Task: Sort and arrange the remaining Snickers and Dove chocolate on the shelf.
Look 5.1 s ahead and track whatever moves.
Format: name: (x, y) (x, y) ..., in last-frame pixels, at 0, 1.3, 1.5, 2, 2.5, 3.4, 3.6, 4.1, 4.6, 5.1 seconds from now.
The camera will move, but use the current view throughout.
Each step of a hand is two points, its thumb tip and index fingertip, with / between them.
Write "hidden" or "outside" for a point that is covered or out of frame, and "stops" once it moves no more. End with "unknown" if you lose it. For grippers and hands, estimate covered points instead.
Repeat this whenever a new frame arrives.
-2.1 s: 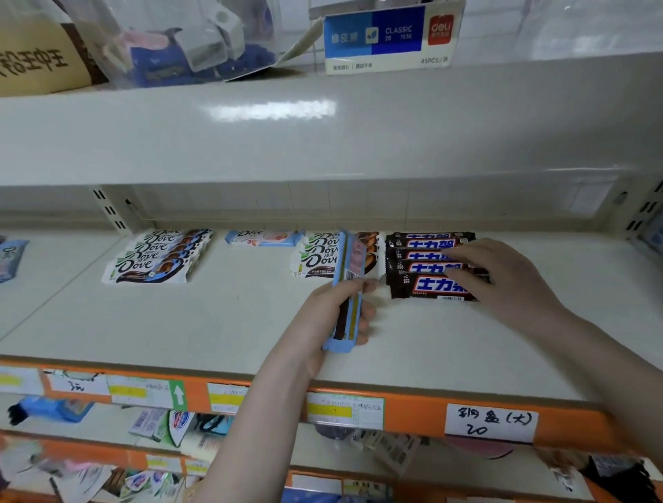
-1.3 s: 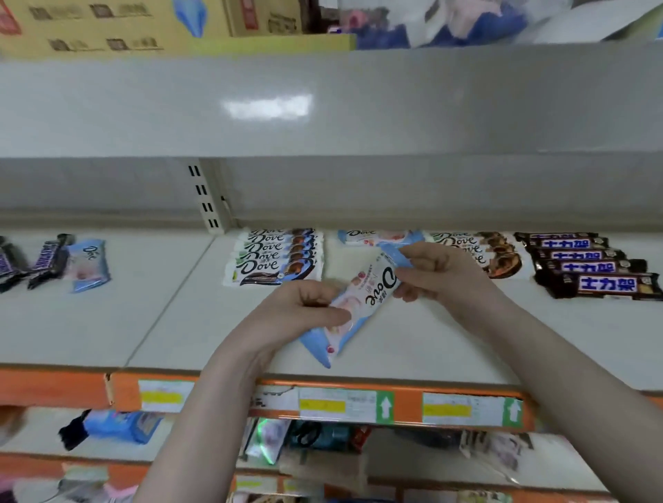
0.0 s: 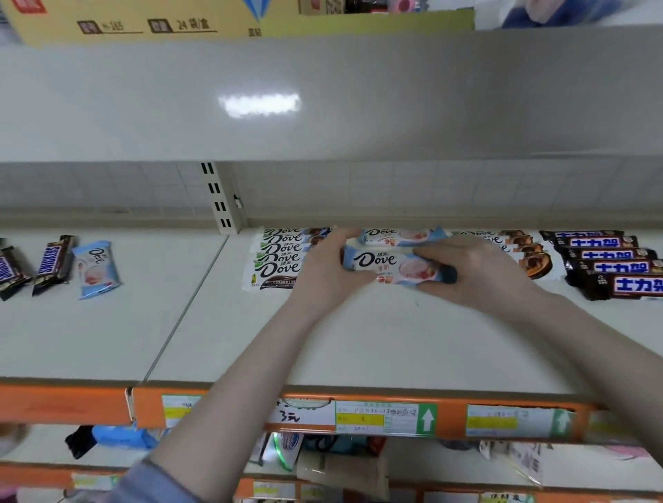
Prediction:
light blue Dove bar: (397, 264) (394, 245) stops
left hand: (372, 270)/(366, 232) (366, 242)/(354, 235) (339, 273)/(320, 258) (173, 334)/(144, 321) outside outside outside outside outside outside
right hand: (416, 285)/(411, 256) (424, 242)/(427, 240) (419, 270)/(417, 255) (255, 310)/(265, 287) (17, 305)/(48, 281) (73, 272)/(101, 265) (76, 272)/(105, 268) (79, 272)/(107, 262) (80, 276)/(105, 264) (89, 273)/(100, 274)

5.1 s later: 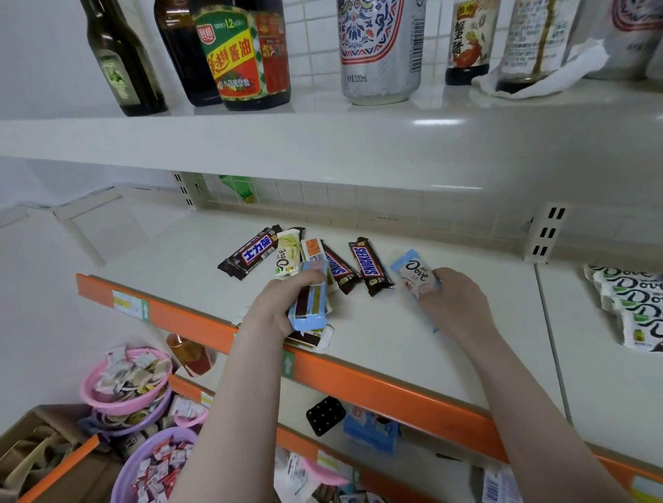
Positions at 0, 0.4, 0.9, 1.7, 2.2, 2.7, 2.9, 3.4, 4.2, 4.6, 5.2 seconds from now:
light blue Dove bar: (421, 283) (459, 309) outside outside outside outside outside outside outside outside outside
light blue Dove bar: (310, 296) (350, 306) (519, 401) outside outside outside outside outside outside outside outside
yellow Dove bar: hidden hidden (566, 421) outside outside hidden hidden hidden hidden hidden outside
left hand: (325, 279)/(320, 287) (360, 281)/(369, 282) (536, 350)/(539, 355) outside outside outside outside outside outside outside outside
right hand: (428, 285)/(426, 286) (467, 314)/(467, 296) outside unknown

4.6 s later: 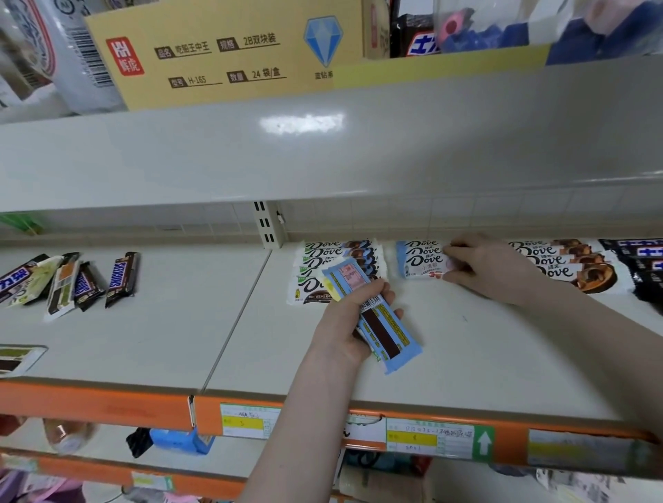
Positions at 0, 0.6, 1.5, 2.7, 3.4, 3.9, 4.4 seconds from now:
light blue Dove bar: (432, 264) (440, 266) (451, 268) stops
light blue Dove bar: (374, 315) (388, 300) outside (482, 285) (448, 279) (457, 279) (457, 279)
yellow Dove bar: hidden (386, 313) outside (506, 362) (458, 352) (493, 326) outside
left hand: (390, 287)/(389, 287) (359, 252)/(382, 272) outside (450, 312)/(454, 319) (437, 311)/(435, 316) (403, 274)/(454, 276) outside
right hand: (445, 273)/(449, 253) (468, 266)/(468, 248) outside (517, 306)/(504, 277) (473, 286)/(460, 268) (523, 276)/(512, 264) outside

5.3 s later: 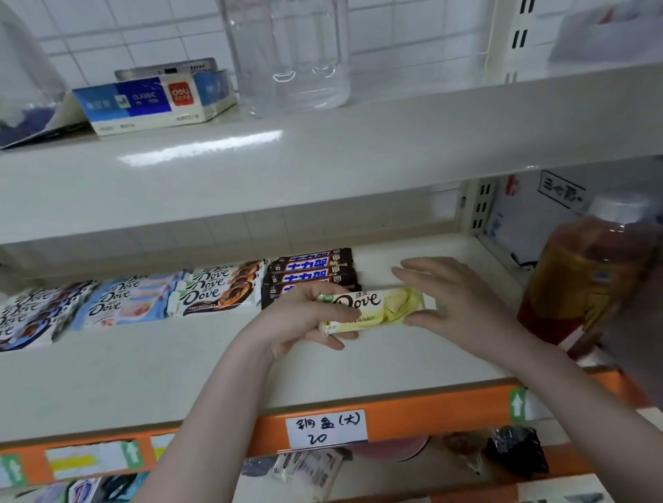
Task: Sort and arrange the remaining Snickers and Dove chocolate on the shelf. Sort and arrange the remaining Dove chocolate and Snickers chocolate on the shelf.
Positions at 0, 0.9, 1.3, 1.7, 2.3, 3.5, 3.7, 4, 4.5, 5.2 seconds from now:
yellow Dove bar: (375, 308) (398, 246) stops
left hand: (358, 317)/(360, 305) (378, 250)/(377, 236) (379, 254)/(374, 244) (381, 255)/(373, 243) (227, 331)/(208, 317) outside outside outside outside outside
right hand: (401, 316)/(389, 270) (422, 237)/(411, 230) (424, 247)/(425, 258) (423, 245)/(423, 250) (303, 317)/(313, 302) outside outside outside outside outside

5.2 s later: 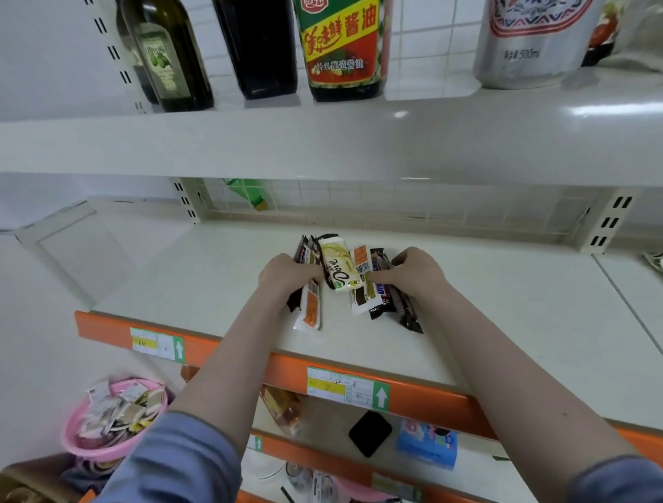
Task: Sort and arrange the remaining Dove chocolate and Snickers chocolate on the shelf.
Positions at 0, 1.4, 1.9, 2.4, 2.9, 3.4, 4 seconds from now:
white and brown Dove bar: (310, 290) (544, 428) outside outside outside outside outside
Snickers bar: (404, 301) outside outside hidden outside outside outside
pair of Snickers bars: (299, 272) (514, 365) outside outside outside outside outside
left hand: (323, 275)/(307, 277) (556, 370)/(560, 381) outside outside outside outside outside
right hand: (366, 276)/(390, 272) outside outside unknown

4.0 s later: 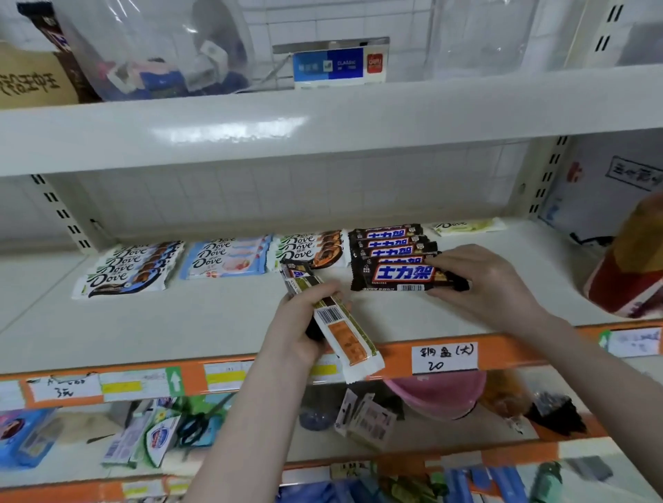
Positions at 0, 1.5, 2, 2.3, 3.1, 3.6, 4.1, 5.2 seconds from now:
white and brown Dove bar: (335, 325) (343, 314) (342, 308) (346, 292) (379, 288) (357, 265) (300, 280) (311, 266)
pair of Snickers bars: (309, 303) (316, 299) (313, 292) (298, 279) (316, 274) (279, 287) (221, 282) (214, 283)
left hand: (344, 288)/(335, 285) (299, 249)/(330, 268) (305, 243)/(329, 260) (316, 226)/(307, 252) (358, 257)/(340, 257) (322, 285)/(301, 275) (260, 280)/(245, 273) (212, 257)/(229, 263)
right hand: (432, 296)/(429, 262) (420, 276)/(413, 253) (407, 271)/(403, 247) (362, 348)/(348, 287) (387, 298)/(380, 287) (346, 283)/(342, 276) (321, 294)/(312, 263) (332, 275)/(329, 250)

